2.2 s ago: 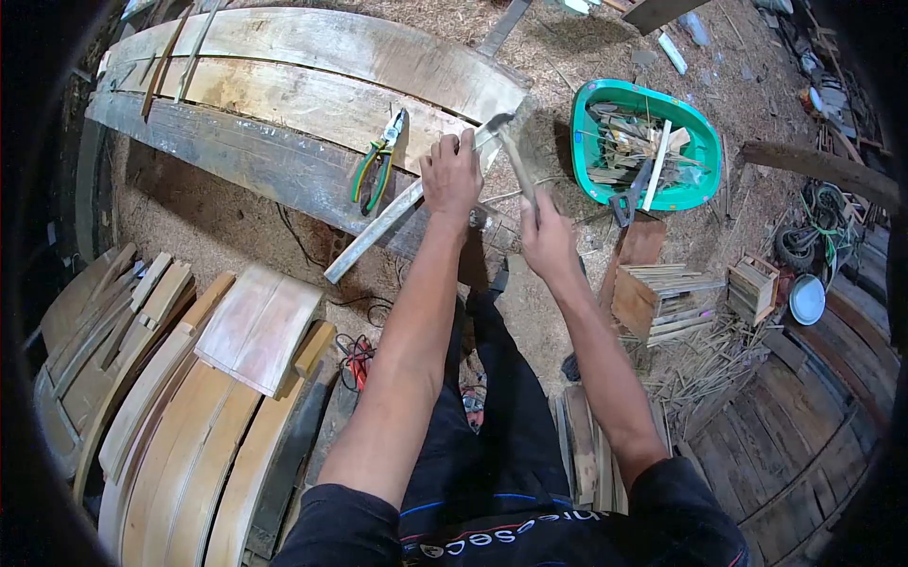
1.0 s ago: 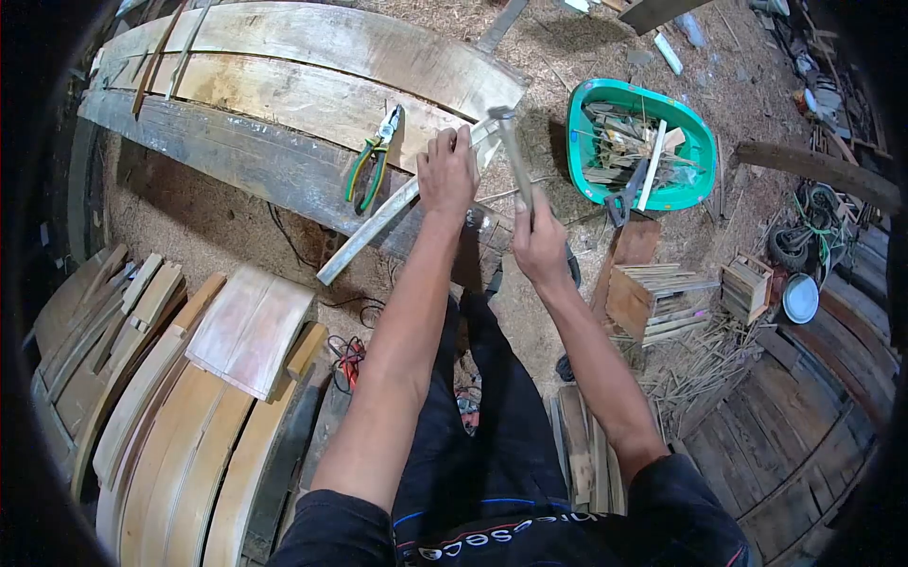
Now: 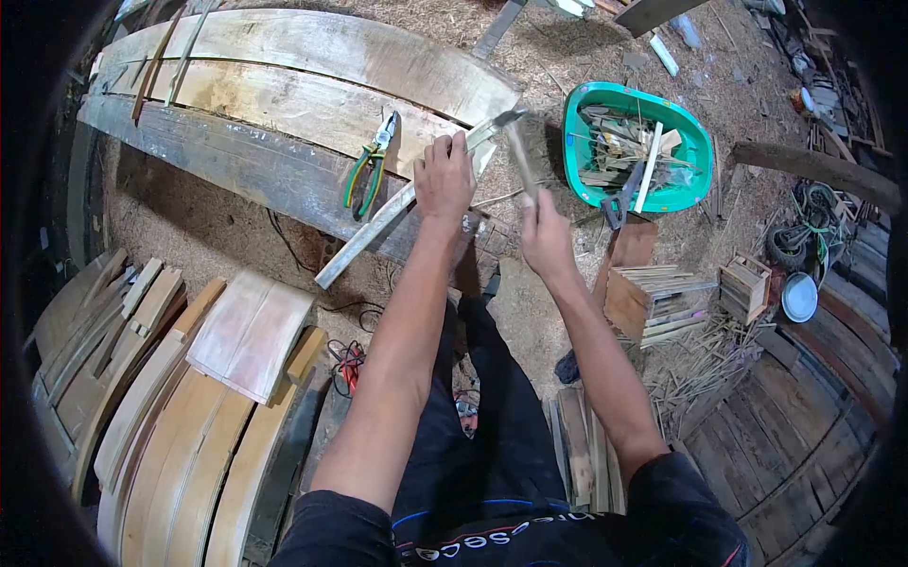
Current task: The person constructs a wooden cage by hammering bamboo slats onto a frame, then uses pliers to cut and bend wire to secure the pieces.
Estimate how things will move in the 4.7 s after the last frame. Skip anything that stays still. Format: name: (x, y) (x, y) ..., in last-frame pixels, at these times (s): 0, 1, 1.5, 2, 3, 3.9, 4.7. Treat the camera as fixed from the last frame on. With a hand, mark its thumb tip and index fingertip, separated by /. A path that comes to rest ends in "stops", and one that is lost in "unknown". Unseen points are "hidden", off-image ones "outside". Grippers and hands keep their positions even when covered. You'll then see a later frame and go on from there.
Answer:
wooden-handled hammer: (521, 157) (528, 161) (527, 161) (521, 161) (522, 163) (514, 159) (522, 125)
left hand: (468, 157)/(460, 135) (466, 162)/(461, 137) (463, 159)/(456, 133) (462, 160)/(455, 134) (461, 158)/(453, 135) (463, 156)/(454, 134) (439, 150)/(429, 132)
right hand: (531, 197)/(533, 192) (532, 201)/(534, 194) (530, 201)/(533, 194) (525, 200)/(527, 194) (523, 207)/(528, 192) (527, 198)/(534, 181) (522, 174)/(531, 156)

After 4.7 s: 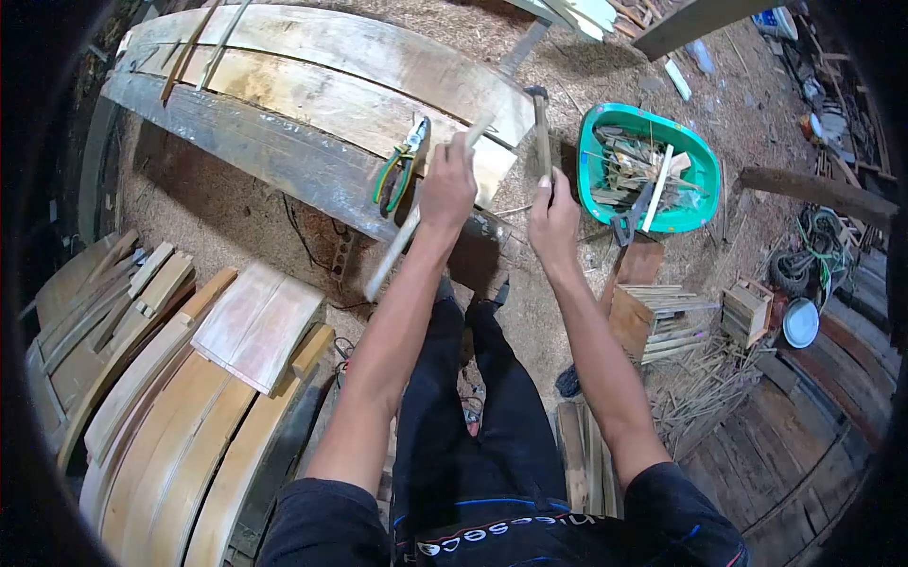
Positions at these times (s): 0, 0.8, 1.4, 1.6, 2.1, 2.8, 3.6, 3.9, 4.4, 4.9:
wooden-handled hammer: (543, 139) (473, 164) stops
green and yellow pliers: (402, 164) (399, 161) (520, 265) hidden hidden hidden hidden hidden hidden hidden
long flat bamboo slat: (420, 210) (342, 209) (262, 307) (280, 493) outside outside hidden outside outside outside
left hand: (468, 156)/(459, 139) (334, 203)/(352, 209) (227, 319)/(301, 310) (195, 523)/(315, 429) unknown
right hand: (542, 183)/(550, 168) (405, 165)/(420, 167) (513, 331)/(541, 269) outside unknown

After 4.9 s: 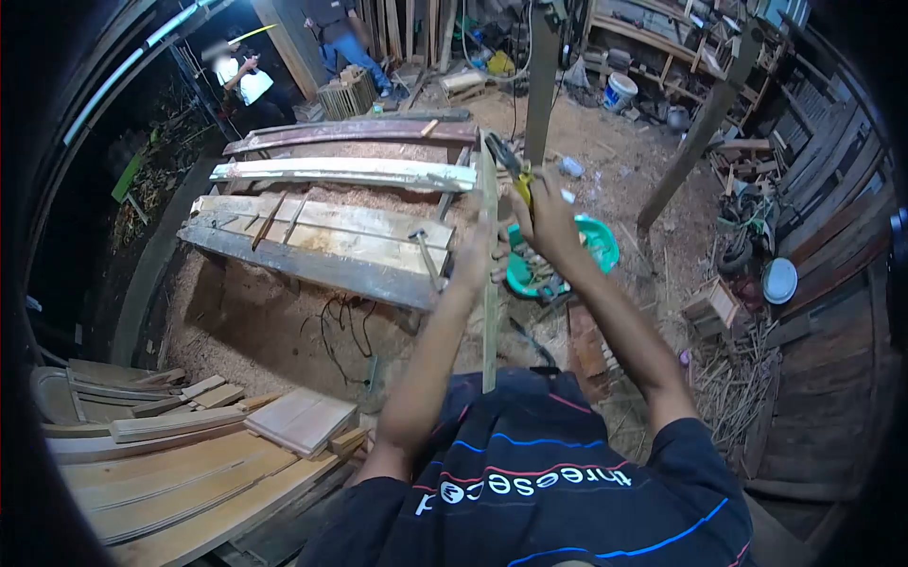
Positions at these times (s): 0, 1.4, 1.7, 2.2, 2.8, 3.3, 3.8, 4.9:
green and yellow pliers: (516, 172) (525, 182) (522, 186) (512, 188) (533, 220) (524, 219) (501, 199) (489, 189)
long flat bamboo slat: (491, 258) (510, 269) (501, 276) (488, 273) (489, 274) (469, 278) (455, 269) (442, 253)
left hand: (479, 209)/(499, 240) (489, 216)/(511, 253) (485, 218)/(502, 256) (478, 218)/(494, 261) (488, 241)/(487, 290) (469, 247)/(486, 284) (455, 236)/(469, 262) (443, 235)/(447, 259)
right hand: (519, 198)/(529, 185) (528, 207)/(537, 193) (530, 211)/(542, 203) (512, 222)/(525, 205) (521, 246)/(517, 240) (522, 240)/(513, 249) (492, 222)/(505, 233) (504, 201)/(504, 184)

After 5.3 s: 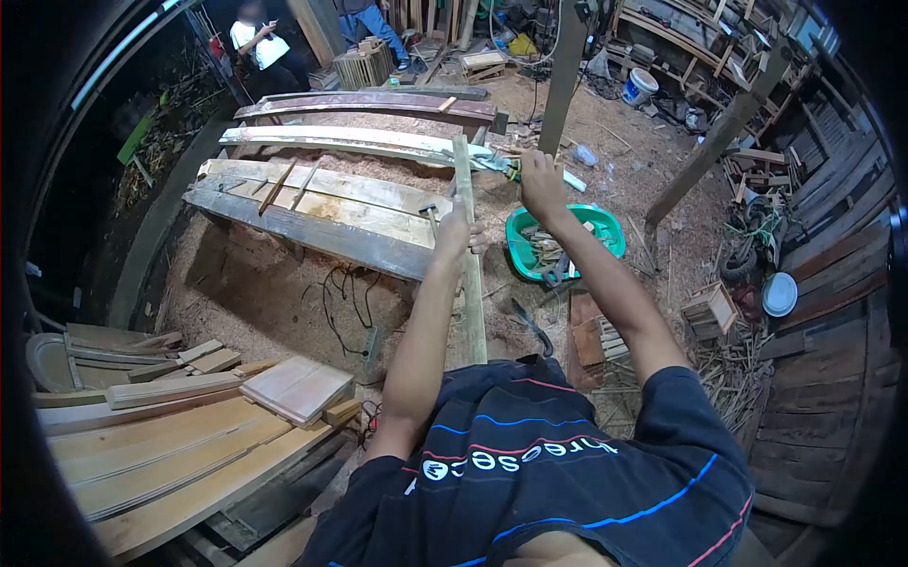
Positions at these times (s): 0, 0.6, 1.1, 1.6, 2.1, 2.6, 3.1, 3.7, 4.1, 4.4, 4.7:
green and yellow pliers: (509, 169) (502, 172) (484, 210) (465, 189) (470, 213) (436, 211) (398, 205) stops
long flat bamboo slat: (470, 248) (431, 236) (406, 248) (397, 258) (392, 277) (393, 243) (364, 243) (369, 241) (369, 246) (381, 244) (390, 228)
left hand: (458, 198)/(475, 217) (421, 195)/(446, 197) (392, 202)/(418, 201) (383, 220)/(409, 218) (376, 245)/(391, 245) (395, 239)/(391, 239) (376, 235)/(373, 226) (391, 234)/(385, 229) (394, 239)/(387, 234) (407, 243)/(403, 236) (414, 231)/(414, 222)
right hand: (527, 175)/(525, 158) (486, 183)/(496, 192) (477, 222)/(477, 225) (451, 203)/(448, 209) (454, 220)/(464, 230) (430, 210)/(433, 209) (400, 209)/(401, 197) (408, 220)/(406, 217) (409, 217)/(411, 216) (425, 221)/(426, 220) (444, 219)/(441, 220)

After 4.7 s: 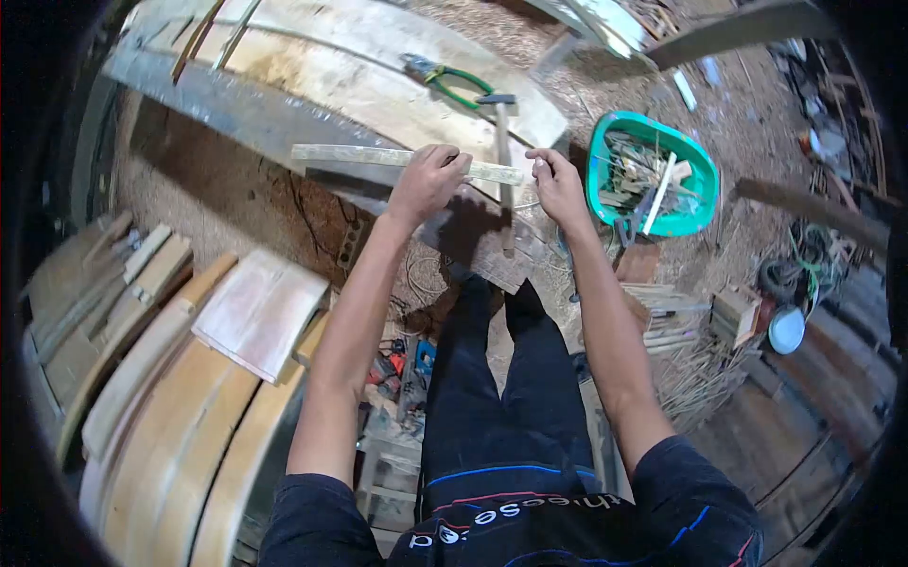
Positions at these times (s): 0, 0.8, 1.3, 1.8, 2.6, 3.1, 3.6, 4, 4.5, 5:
long flat bamboo slat: (409, 159) (720, 326) (684, 361) (680, 348) (679, 344) (680, 347) (680, 346) (679, 346) (685, 353) (717, 355)
left hand: (466, 178)/(470, 158) (690, 338)/(709, 326) (662, 359)/(659, 351) (658, 350)/(656, 344) (653, 340)/(652, 335) (656, 345)/(656, 338) (653, 343)/(653, 335) (653, 343)/(652, 336) (661, 349)/(658, 344) (679, 360)/(680, 355)
right hand: (537, 161)/(529, 158) (670, 365)/(664, 362) (647, 363)/(643, 360) (643, 349)/(643, 344) (643, 346)/(641, 345) (645, 349)/(645, 348) (647, 349)/(649, 348) (646, 347)/(647, 348) (655, 355)/(653, 353) (673, 368)/(671, 364)

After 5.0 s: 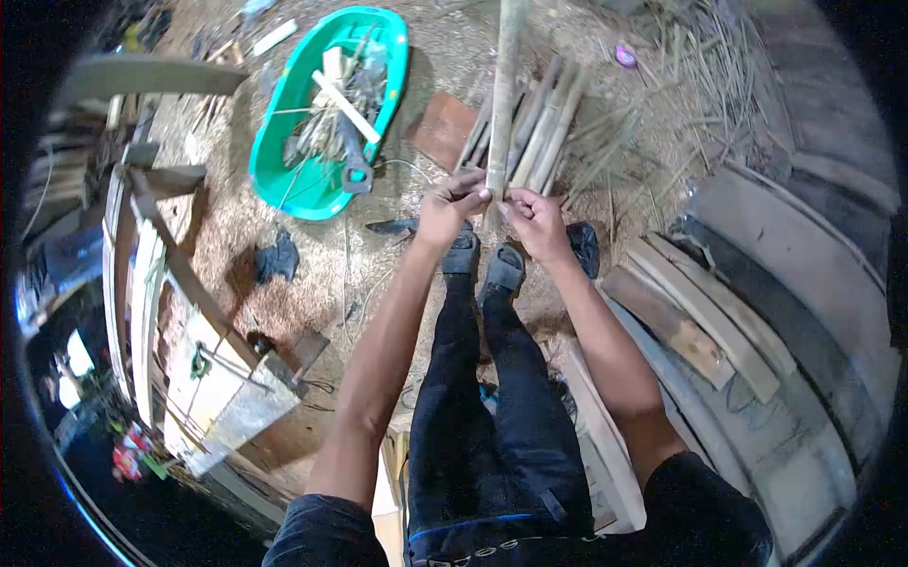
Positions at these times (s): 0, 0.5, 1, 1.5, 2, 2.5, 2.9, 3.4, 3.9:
long flat bamboo slat: (505, 92) (274, 226) (198, 410) (244, 424) (245, 429) (250, 426) stops
left hand: (484, 192)/(486, 182) (340, 315)/(344, 302) (235, 414)/(236, 402) (254, 416)/(259, 410) (266, 429)/(264, 427) (275, 420)/(270, 418) stops
right hand: (500, 208)/(500, 201) (368, 324)/(369, 315) (279, 423)/(282, 412) (248, 409)/(256, 403) (260, 410)/(261, 405) (266, 412)/(263, 408) stops

